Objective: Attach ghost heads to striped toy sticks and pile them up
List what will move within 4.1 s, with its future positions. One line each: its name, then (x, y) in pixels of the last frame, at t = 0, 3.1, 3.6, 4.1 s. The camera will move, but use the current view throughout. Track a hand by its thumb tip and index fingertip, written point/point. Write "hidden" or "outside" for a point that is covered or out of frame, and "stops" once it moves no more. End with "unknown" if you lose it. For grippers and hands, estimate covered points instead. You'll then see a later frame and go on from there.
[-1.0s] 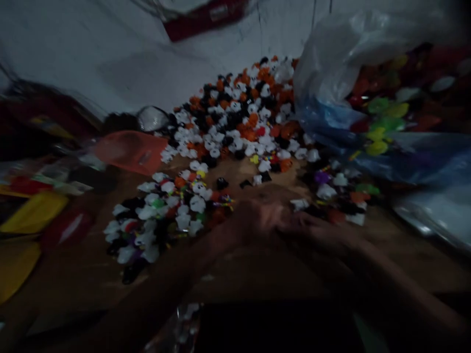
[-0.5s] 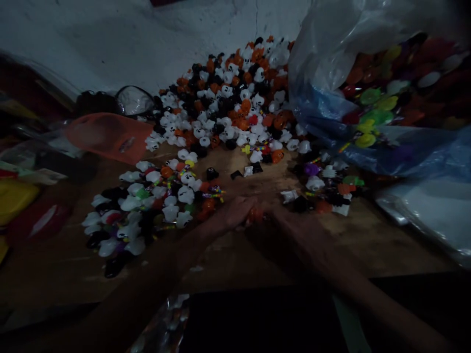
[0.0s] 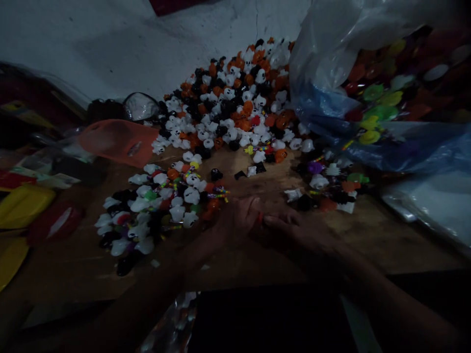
orange-headed striped toy stick: (258, 220) (210, 209) stops
handful of white and black ghost heads: hidden hidden (203, 146) (254, 179)
right hand: (264, 216)/(276, 238) (277, 229)/(269, 222) (331, 223)/(317, 209) unknown

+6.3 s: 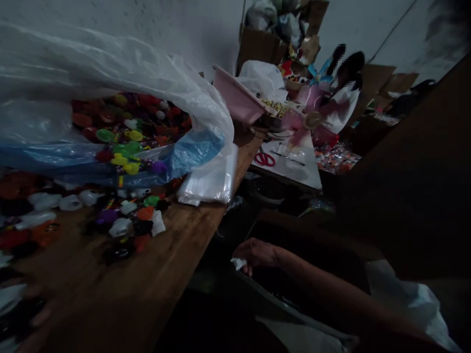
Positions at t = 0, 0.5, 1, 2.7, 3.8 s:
striped stick with purple collar: (107, 216) (107, 216) (107, 216) outside hidden
right hand: (236, 256)/(234, 259) (242, 205)/(239, 209) (202, 214)/(209, 221) (1, 315)/(28, 299) (101, 214)/(113, 216)

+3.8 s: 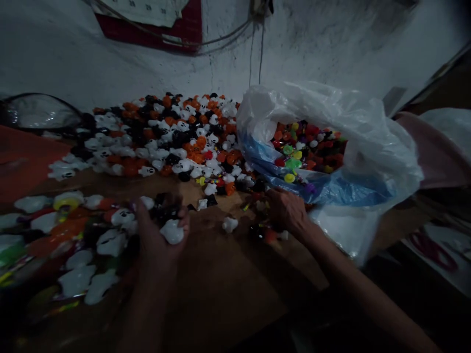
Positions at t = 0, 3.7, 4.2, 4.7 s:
handful of white and black ghost heads: (165, 218) hidden hidden (195, 218)

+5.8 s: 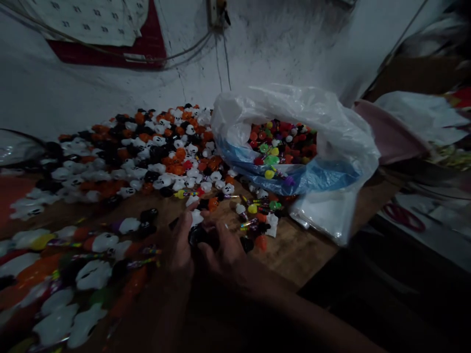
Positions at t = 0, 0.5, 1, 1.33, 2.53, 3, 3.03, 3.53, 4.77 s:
handful of white and black ghost heads: (197, 229) (194, 227) (191, 230) (184, 233) hidden (195, 230) (194, 230) (155, 231) (192, 231)
striped stick with yellow collar: hidden hidden hidden (205, 230) (208, 238) (210, 239) (210, 240) (175, 241) (99, 244)
left hand: (190, 211)/(195, 204) (186, 212)/(193, 209) (182, 213)/(192, 213) (171, 217)/(184, 217) unknown
right hand: (202, 247)/(203, 225) (221, 222)/(220, 220) (245, 202)/(252, 199) (209, 224)/(211, 220) (212, 252)/(199, 245) (214, 259)/(202, 250) (213, 258)/(203, 251) (195, 251)/(191, 250) (212, 231)/(206, 221)

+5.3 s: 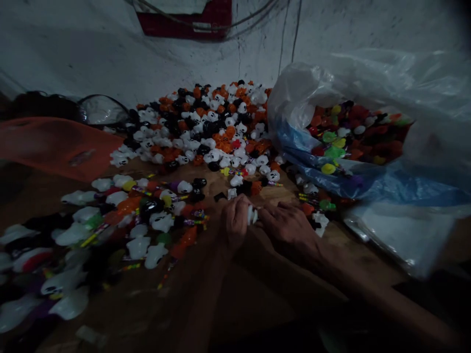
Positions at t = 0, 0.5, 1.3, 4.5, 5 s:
handful of white and black ghost heads: (249, 214) (150, 199) hidden hidden hidden
striped stick with white collar: (255, 216) (165, 198) hidden hidden hidden
left hand: (244, 203)/(254, 211) (139, 194)/(164, 195) (268, 187)/(263, 186) unknown
right hand: (257, 220)/(261, 222) (263, 205)/(264, 210) (292, 185)/(286, 184) unknown

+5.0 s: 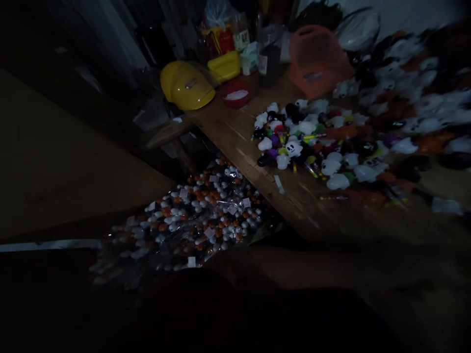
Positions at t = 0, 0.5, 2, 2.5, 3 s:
ghost toy stick with yellow collar: hidden (421, 279) (415, 145) stops
white ghost head: hidden outside outside outside (461, 231)

